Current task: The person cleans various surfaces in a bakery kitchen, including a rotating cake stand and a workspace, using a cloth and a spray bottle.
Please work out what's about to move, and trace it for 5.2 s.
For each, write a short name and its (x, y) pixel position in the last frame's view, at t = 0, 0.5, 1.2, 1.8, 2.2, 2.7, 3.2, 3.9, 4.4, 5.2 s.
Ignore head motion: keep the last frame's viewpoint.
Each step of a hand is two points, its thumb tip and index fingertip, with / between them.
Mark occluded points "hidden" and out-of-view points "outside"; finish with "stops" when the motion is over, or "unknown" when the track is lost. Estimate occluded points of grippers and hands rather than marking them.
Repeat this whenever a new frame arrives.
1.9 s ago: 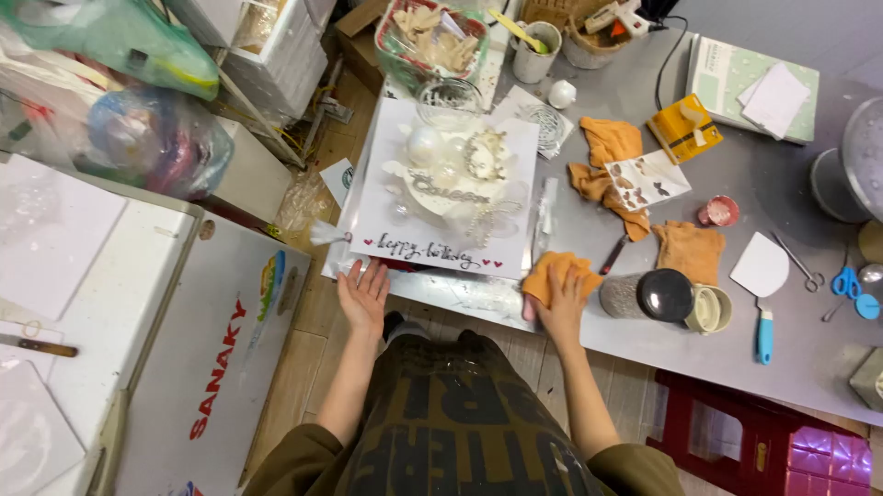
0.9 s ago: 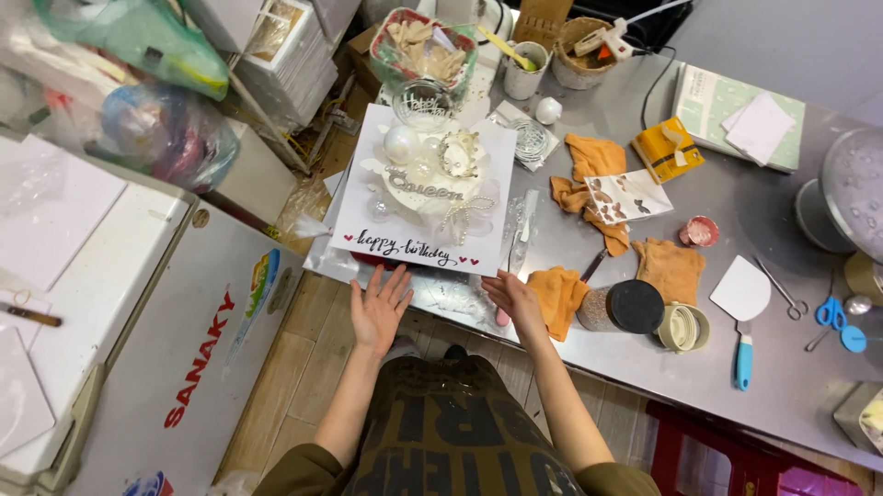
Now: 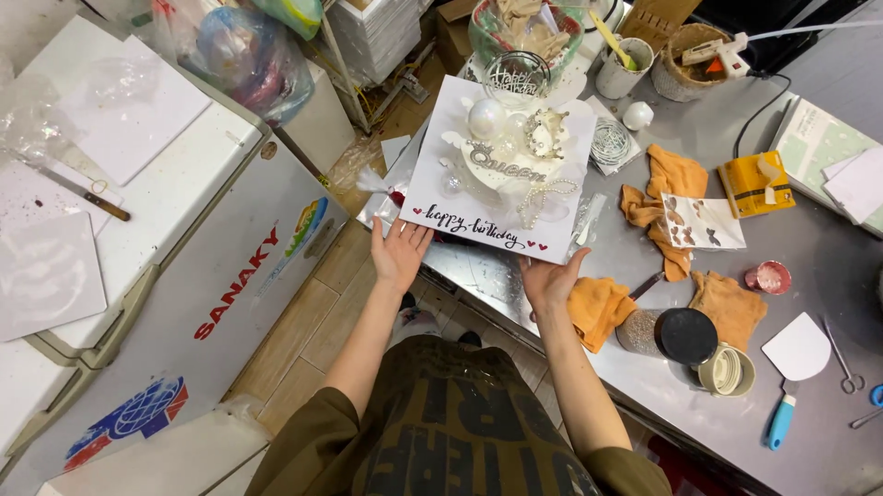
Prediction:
birthday cake on white board: (502, 165) (500, 164) (508, 172) (495, 189) (488, 198) (499, 192) (492, 195) (495, 192) (481, 213) (543, 204)
left hand: (373, 217)/(411, 208) (388, 207)/(415, 208) (392, 176)/(422, 177) (406, 160)/(425, 178) (418, 171)/(430, 172) (333, 238)/(360, 239) (252, 297)/(352, 306) (388, 162)/(409, 185) (387, 170)/(413, 188) (449, 162)/(478, 188)
right hand: (590, 248)/(554, 225) (579, 248)/(553, 223) (557, 279)/(543, 249) (561, 282)/(541, 257) (559, 291)/(538, 265) (560, 283)/(543, 259) (561, 295)/(545, 266) (591, 221)/(583, 207) (583, 249)/(564, 229) (657, 260)/(615, 234)

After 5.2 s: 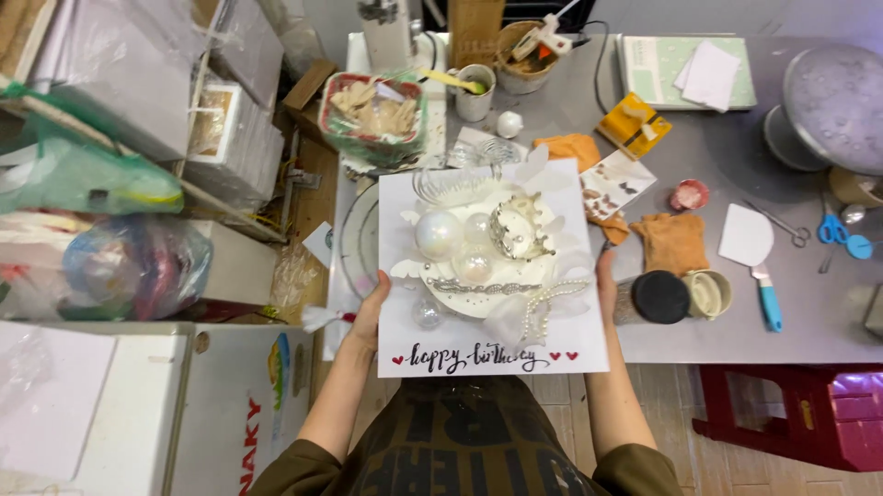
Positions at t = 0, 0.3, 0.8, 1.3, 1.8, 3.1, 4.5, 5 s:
birthday cake on white board: (486, 265) (599, 203) (752, 183) (816, 140) (844, 123) hidden hidden hidden
left hand: (382, 273)/(421, 275) (483, 211)/(522, 217) (656, 150)/(671, 171) (686, 133)/(709, 153) (721, 112)/(736, 138) (250, 468)/(285, 417) outside outside/(126, 488)
right hand: (606, 257)/(558, 247) (764, 265)/(692, 213) (854, 271)/(824, 226) (876, 222)/(866, 185) (853, 220)/(814, 180) (444, 267)/(429, 257) (40, 483)/(42, 473) outside/(108, 485)

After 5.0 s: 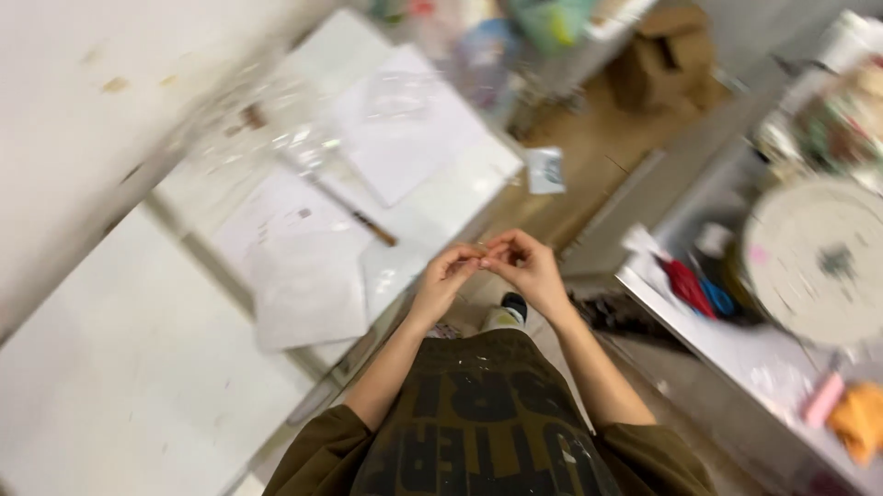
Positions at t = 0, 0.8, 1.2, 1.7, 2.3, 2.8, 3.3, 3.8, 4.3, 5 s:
rubber band: (481, 255) (667, 271) outside outside outside outside outside outside hidden hidden
left hand: (475, 260)/(482, 256) (664, 298)/(659, 299) (594, 473)/(589, 482) outside outside outside outside outside outside outside
right hand: (486, 261)/(489, 245) (691, 270)/(686, 257) (605, 432)/(591, 428) outside outside outside outside outside outside outside

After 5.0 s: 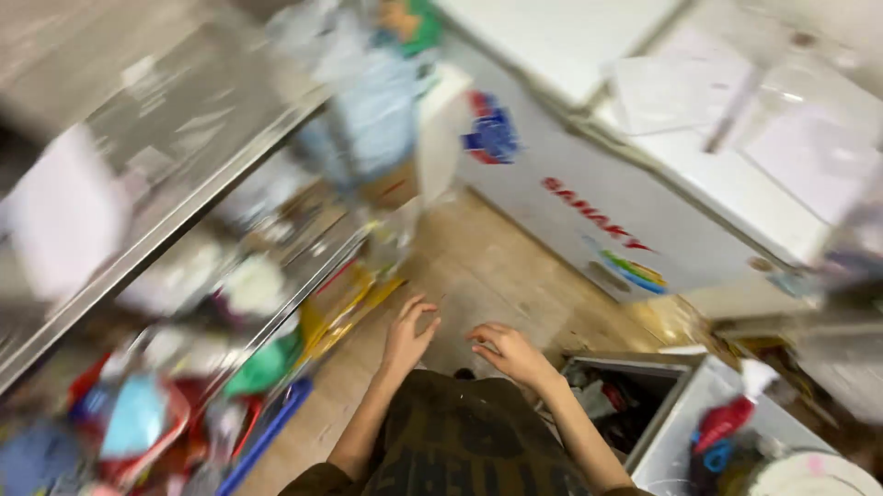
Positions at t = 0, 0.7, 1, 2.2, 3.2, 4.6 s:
crumpled clear plastic wrapper: hidden (786, 81) (786, 81) (789, 91) outside outside
square white cake board: (662, 94) (662, 94) (669, 92) (683, 89) (664, 90) (664, 90)
left hand: (437, 320)/(432, 307) (592, 131)/(593, 135) (637, 132)/(634, 141) (710, 83)/(714, 72) outside/(881, 353) (773, 400)/(784, 402)
right hand: (474, 349)/(469, 337) (713, 176)/(713, 173) (722, 151)/(725, 150) (775, 125)/(795, 130) (849, 422)/(876, 433) outside

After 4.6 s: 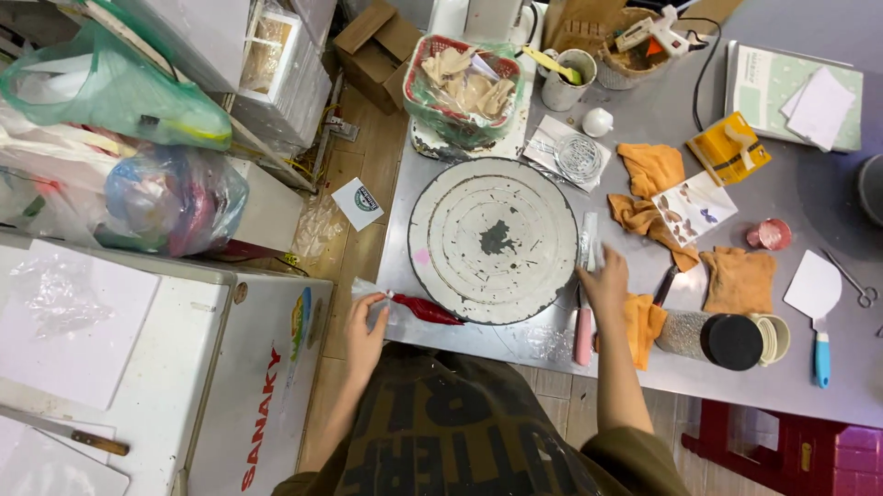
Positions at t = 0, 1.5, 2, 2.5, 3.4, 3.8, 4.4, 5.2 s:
white foam ball: (597, 121) (597, 121) (597, 121) (597, 121) (597, 121) (597, 121) (600, 115) (578, 108)
crumpled clear plastic wrapper: (590, 245) (637, 239) (510, 73) (480, 75) (490, 77) (476, 86) stops
left hand: (385, 309)/(381, 296) (563, 307)/(569, 302) (577, 328)/(577, 316) (470, 141)/(476, 132) (468, 89)/(472, 83) (468, 100)/(450, 112) (471, 78)/(462, 78) (429, 219)/(426, 204)
right hand: (580, 267)/(605, 246) (643, 250)/(648, 246) (524, 91)/(536, 77) (509, 81)/(511, 58) (473, 110)/(480, 103) (477, 96)/(477, 103) (589, 114)/(617, 98) (560, 117)/(586, 83)

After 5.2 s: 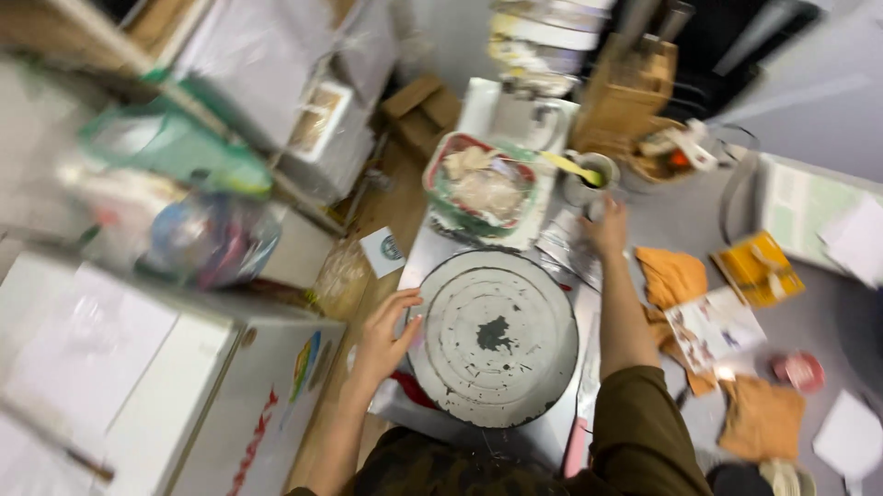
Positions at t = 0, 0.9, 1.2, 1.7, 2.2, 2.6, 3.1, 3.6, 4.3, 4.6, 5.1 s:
white foam ball: (596, 209) (368, 275) (238, 328) (195, 330) (78, 337) (42, 341) (203, 382) (377, 315) (286, 318) (297, 314) (294, 334)
small clear plastic bag: (86, 320) (86, 320) (86, 320) (129, 303) (97, 346) (49, 386) (224, 376) (380, 298) (294, 298) (302, 296) (308, 311)
small white foam piece: hidden (422, 334) (422, 334) (422, 334) (422, 334) (422, 334) (422, 334) (422, 334) (360, 299) (319, 277) (304, 319)
left hand: (418, 319)/(418, 303) (399, 394)/(376, 347) (141, 367)/(124, 359) (99, 288)/(108, 274) (80, 348)/(72, 345) (14, 393)/(9, 399) (209, 375)/(171, 351) (369, 283)/(363, 270) (227, 294)/(263, 272) (250, 287)/(291, 260) (269, 279)/(312, 257)
right hand: (577, 216)/(606, 188) (368, 294)/(373, 253) (242, 346)/(246, 305) (194, 348)/(208, 308) (84, 355)/(88, 312) (46, 369)/(54, 322) (226, 391)/(229, 368) (436, 356)/(432, 342) (421, 333)/(413, 317) (320, 296)/(327, 269) (304, 317)/(299, 288)

